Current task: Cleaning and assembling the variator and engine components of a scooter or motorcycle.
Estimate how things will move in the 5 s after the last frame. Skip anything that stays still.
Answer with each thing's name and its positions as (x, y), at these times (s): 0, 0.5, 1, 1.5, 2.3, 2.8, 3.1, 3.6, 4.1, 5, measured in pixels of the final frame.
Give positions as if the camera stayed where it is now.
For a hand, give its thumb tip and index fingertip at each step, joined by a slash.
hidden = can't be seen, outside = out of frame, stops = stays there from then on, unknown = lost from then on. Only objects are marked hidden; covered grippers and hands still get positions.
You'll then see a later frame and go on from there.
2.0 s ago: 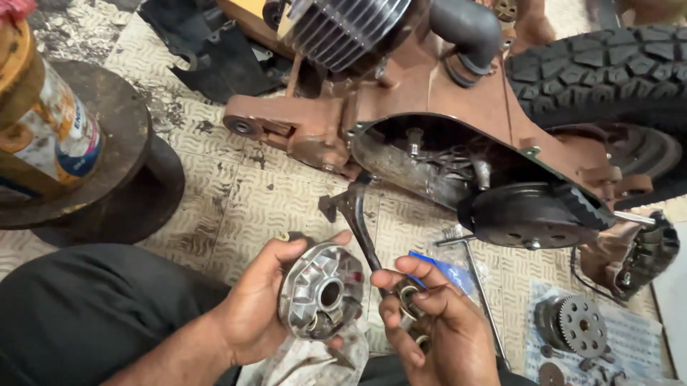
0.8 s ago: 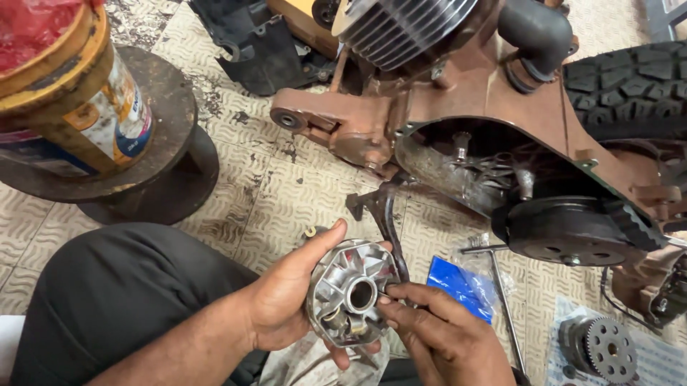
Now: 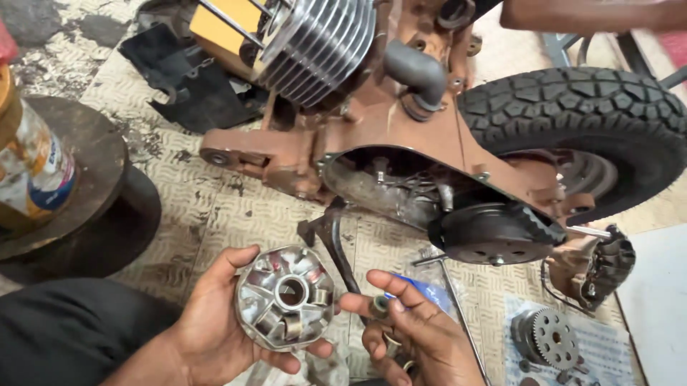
round metal variator pulley: (287, 297) (285, 301) (285, 337) (288, 339) (293, 335) (297, 310) (303, 304) (312, 322) (319, 335) (315, 345)
small roller weight: (320, 297) (320, 308) (326, 351) (312, 361) (298, 366) (294, 343) (301, 332) (301, 352) (303, 362) (298, 367)
small roller weight: (380, 307) (383, 315) (390, 338) (331, 338) (322, 332) (323, 321) (330, 314) (335, 333) (335, 357) (333, 369)
small roller weight: hidden hidden hidden hidden hidden (386, 310) (394, 301) (376, 300) (342, 303) hidden
left hand: (259, 245)/(330, 278) (253, 237)/(330, 274) (245, 282)/(316, 306) (274, 266)/(324, 323) (283, 262)/(325, 333) (283, 263)/(333, 308) (273, 258)/(335, 277) (285, 273)/(336, 297) (305, 285)/(342, 320) (306, 287)/(339, 331)
right hand: (395, 307)/(374, 282) (399, 322)/(380, 292) (403, 340)/(398, 312) (345, 349)/(348, 340) (388, 322)/(385, 310) (397, 300)/(393, 283) (414, 283)/(396, 283) (383, 306)/(378, 291) (342, 321)/(349, 289) (348, 324)/(351, 311)

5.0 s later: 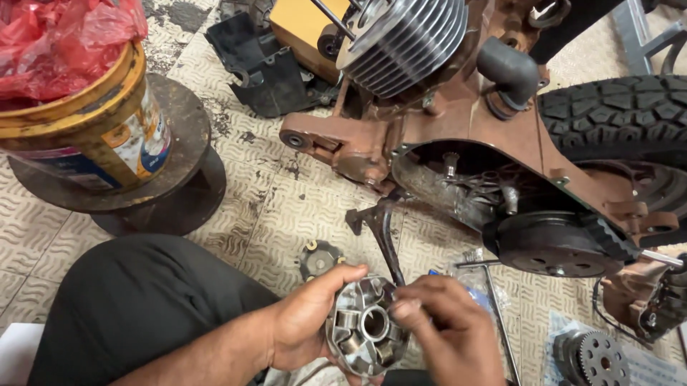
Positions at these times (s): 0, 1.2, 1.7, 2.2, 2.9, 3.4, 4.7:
round metal variator pulley: (367, 325) (368, 326) (364, 327) (360, 325) (360, 334) (336, 275) (358, 278)
ramp plate with yellow guides: (321, 262) (321, 262) (321, 262) (321, 262) (321, 262) hidden (453, 282)
small roller weight: hidden (435, 301) (402, 308) (366, 292) (369, 296) hidden hidden
left hand: (362, 268)/(391, 316) (362, 272)/(391, 315) (360, 272)/(389, 313) (361, 271)/(389, 313) (368, 274)/(395, 311) (327, 234)/(366, 274) (333, 244)/(377, 256)
right hand: (399, 310)/(402, 299) (444, 307)/(433, 281) (399, 320)/(399, 291) (368, 307)/(381, 293) (371, 305)/(385, 301) (419, 273)/(418, 263) (512, 276)/(456, 271)

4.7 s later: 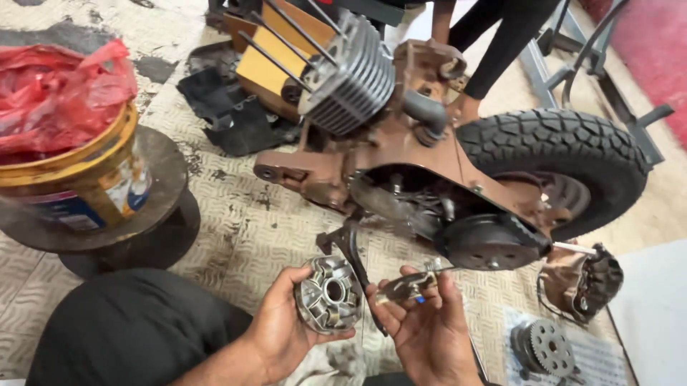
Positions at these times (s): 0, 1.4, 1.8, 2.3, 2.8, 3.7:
ramp plate with yellow guides: (409, 285) (360, 294) (351, 291) (349, 291) (347, 293) (339, 287)
left hand: (303, 265)/(344, 272) (307, 271)/(351, 272) (309, 280)/(351, 276) (306, 276)/(350, 272) (311, 272)/(354, 275) (328, 301)/(346, 256)
right hand: (458, 274)/(414, 276) (326, 322)/(398, 259) (313, 325)/(383, 267) (310, 330)/(379, 268) (311, 333)/(374, 268) (346, 321)/(371, 260)

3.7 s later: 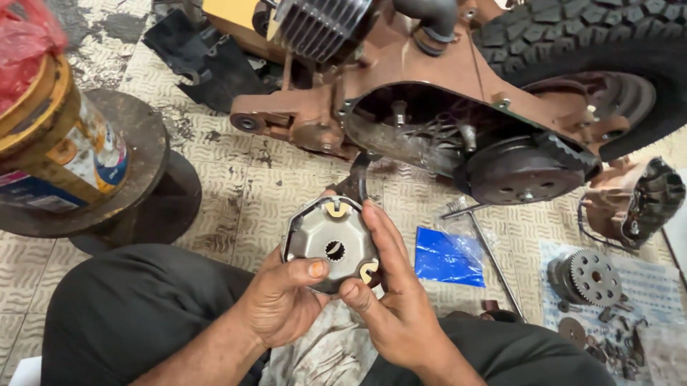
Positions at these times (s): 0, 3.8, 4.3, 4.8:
round metal variator pulley: (327, 242) hidden (289, 247) (270, 213)
ramp plate with yellow guides: (333, 247) hidden (290, 241) (270, 207)
shiny steel sleeve bushing: hidden (627, 278) (635, 297) (646, 320)
left hand: (321, 264)/(343, 210) (251, 220)/(252, 220) (278, 250)/(271, 232) (276, 234)/(287, 222)
right hand: (347, 284)/(373, 211) (625, 291)/(642, 274) unknown

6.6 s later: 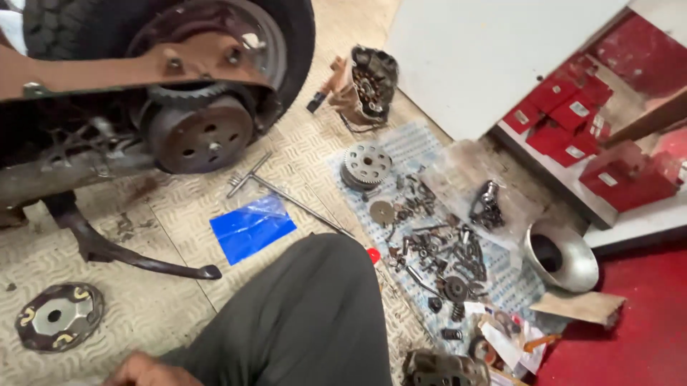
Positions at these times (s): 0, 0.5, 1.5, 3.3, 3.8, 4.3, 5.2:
shiny steel sleeve bushing: hidden (145, 378) hidden (95, 317) (109, 323) (126, 317) (138, 318)
small white bottle with red cap: (371, 257) (371, 257) hidden hidden (325, 192) (96, 316) (98, 317)

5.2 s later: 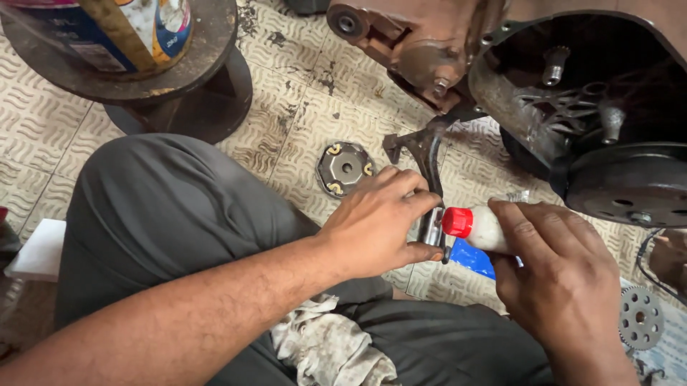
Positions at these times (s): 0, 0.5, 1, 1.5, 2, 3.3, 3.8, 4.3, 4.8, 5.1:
shiny steel sleeve bushing: (433, 227) (436, 227) (440, 216) (434, 215) (431, 218) (434, 203) (441, 210) (439, 201) (457, 204) (451, 248)
small white bottle with red cap: (483, 227) (490, 235) (529, 226) (483, 208) (495, 207) stops
left hand: (437, 259)/(434, 204) (442, 259)/(443, 205) (447, 253)/(445, 194) (439, 250)/(441, 194) (434, 252)/(438, 194) (422, 232)/(437, 180) (431, 260)/(455, 196) (440, 242)/(453, 207) (445, 232)/(475, 166) (436, 291)/(474, 218)
right hand: (499, 251)/(497, 201) (500, 258)/(497, 207) (485, 242)/(517, 203) (467, 221)/(490, 200) (481, 250)/(488, 205) (416, 293)/(443, 188) (471, 304)/(425, 214) (433, 286)/(441, 199) (430, 296)/(463, 183) (502, 308)/(430, 240)

